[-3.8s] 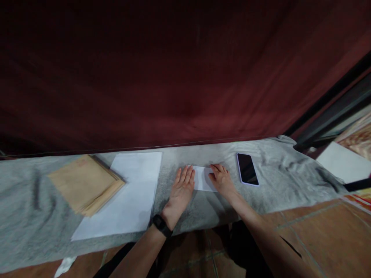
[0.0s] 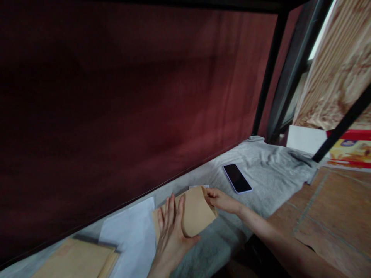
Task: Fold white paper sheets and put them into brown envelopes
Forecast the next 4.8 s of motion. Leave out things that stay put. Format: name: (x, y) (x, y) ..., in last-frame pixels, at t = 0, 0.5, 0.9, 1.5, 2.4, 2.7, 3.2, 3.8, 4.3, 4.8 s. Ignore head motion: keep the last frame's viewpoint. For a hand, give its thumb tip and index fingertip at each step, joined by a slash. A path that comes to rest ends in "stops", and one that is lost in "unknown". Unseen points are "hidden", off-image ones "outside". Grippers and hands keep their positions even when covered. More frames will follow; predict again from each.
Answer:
small folded white paper: (198, 187) (198, 187) (198, 187) (201, 198) (204, 187) (204, 187) (204, 189) (208, 192) (208, 193) hidden
brown envelope: (185, 214) (187, 218) (186, 217) (176, 229) (167, 227) (172, 222) (181, 214) (184, 215) stops
left hand: (192, 231)/(182, 198) (191, 228)/(191, 201) (188, 227)/(185, 198) (179, 241)/(173, 208) (174, 231)/(163, 204) (178, 229)/(168, 201) (187, 226)/(177, 198) (189, 226)/(182, 197) stops
right hand: (201, 202)/(201, 205) (207, 210)/(203, 209) (207, 200)/(207, 200) (203, 198)/(202, 184) (210, 186)/(213, 186) (208, 187)/(211, 188) (202, 202)/(202, 204) (203, 205)/(203, 207) (204, 204)/(204, 201) unknown

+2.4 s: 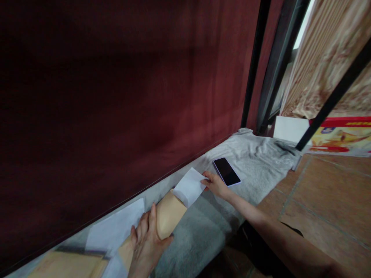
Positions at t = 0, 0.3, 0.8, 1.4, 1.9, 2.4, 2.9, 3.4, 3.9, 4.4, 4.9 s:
brown envelope: (155, 229) (160, 224) (169, 215) (172, 215) (172, 214) (172, 214) (174, 192) (166, 201) (172, 199) (174, 196) (185, 198)
left hand: (165, 231)/(152, 206) (169, 228)/(156, 202) (178, 225)/(165, 198) (180, 224)/(170, 197) (180, 223)/(171, 197) (179, 223)/(172, 198) (163, 209)/(156, 208) (176, 212)/(173, 206) (183, 211)/(178, 202) (187, 211)/(179, 203) (189, 214)/(180, 201)
right hand: (199, 182)/(202, 182) (197, 184)/(201, 184) (192, 200)/(192, 201) (193, 202)/(193, 204) (195, 201)/(194, 198) unknown

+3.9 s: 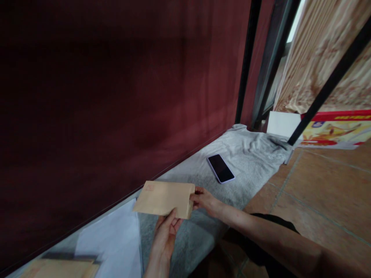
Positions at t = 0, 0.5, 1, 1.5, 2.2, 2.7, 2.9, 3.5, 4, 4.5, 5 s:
brown envelope: (165, 198) (166, 196) (179, 197) (181, 198) (182, 196) (181, 196) (181, 195) (182, 196) (180, 195) (192, 177) (192, 182)
left hand: (176, 211)/(171, 202) (180, 211)/(173, 202) (182, 213)/(173, 200) (183, 188)/(181, 177) (190, 203)/(190, 193) (188, 217)/(188, 205) (185, 219)/(180, 206) (182, 221)/(174, 214) (185, 213)/(172, 203) (189, 200)/(186, 196) (195, 197)/(189, 196)
right hand: (189, 199)/(186, 196) (192, 194)/(191, 191) (193, 209)/(184, 197) (192, 215)/(185, 201) (204, 221)/(189, 207) (196, 212)/(187, 207) (197, 236)/(187, 216) (203, 223)/(197, 204) (196, 219)/(194, 201) (196, 192)/(194, 199) (201, 202)/(196, 212)

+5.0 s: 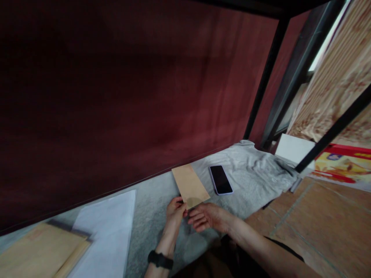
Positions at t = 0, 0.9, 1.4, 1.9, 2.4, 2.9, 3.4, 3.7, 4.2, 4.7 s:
white paper sheet: (102, 238) (102, 238) (102, 238) (102, 238) (102, 238) (79, 269) (73, 272) (77, 268) (135, 244) (163, 225)
left hand: (190, 201)/(185, 200) (194, 199)/(195, 192) (199, 186)/(200, 178) (194, 180)/(193, 172) (182, 221)/(183, 209) (128, 239)/(114, 236) (118, 246)/(121, 239) (123, 238)/(125, 233) (171, 229)/(175, 224) (153, 225)/(149, 214)
right hand: (195, 208)/(188, 217) (200, 204)/(198, 191) (199, 204)/(198, 192) (198, 204)/(197, 191) (202, 204)/(198, 194) (191, 208)/(186, 201) (191, 210)/(186, 204) (189, 209)/(184, 203) (176, 208)/(171, 208) (184, 201)/(178, 189)

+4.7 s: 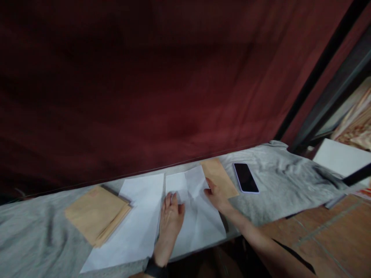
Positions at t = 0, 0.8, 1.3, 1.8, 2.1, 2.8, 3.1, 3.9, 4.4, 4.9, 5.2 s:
left hand: (179, 204)/(175, 195) (192, 207)/(189, 194) (192, 205)/(189, 192) (190, 210)/(191, 195) (187, 213)/(178, 199) (194, 230)/(194, 210) (191, 232)/(183, 210) (186, 200)/(186, 188) (177, 196)/(173, 187) (196, 252)/(204, 221) (185, 243)/(198, 225)
right hand: (207, 190)/(201, 178) (197, 201)/(197, 188) (205, 189)/(206, 179) (195, 209)/(192, 194) (200, 210)/(198, 194) (199, 225)/(194, 207) (203, 228)/(198, 207) (192, 197)/(188, 188) (198, 189)/(199, 179) (205, 204)/(199, 194) (212, 205)/(200, 197)

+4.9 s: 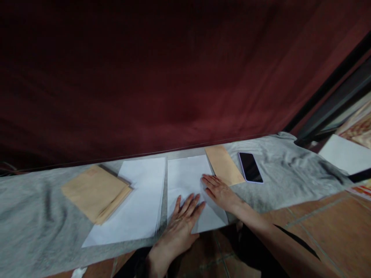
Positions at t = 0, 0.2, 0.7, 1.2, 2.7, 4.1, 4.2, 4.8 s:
left hand: (197, 234)/(206, 206) (186, 225)/(200, 210) (179, 209)/(182, 204) (178, 198)/(179, 201) (168, 198)/(173, 190) (196, 199)/(189, 185) stops
right hand: (207, 191)/(201, 181) (214, 191)/(202, 184) (214, 198)/(211, 200) (215, 184)/(213, 186) (206, 191)/(202, 181) (245, 170)/(253, 157) (246, 170)/(253, 156) (218, 170)/(219, 158)

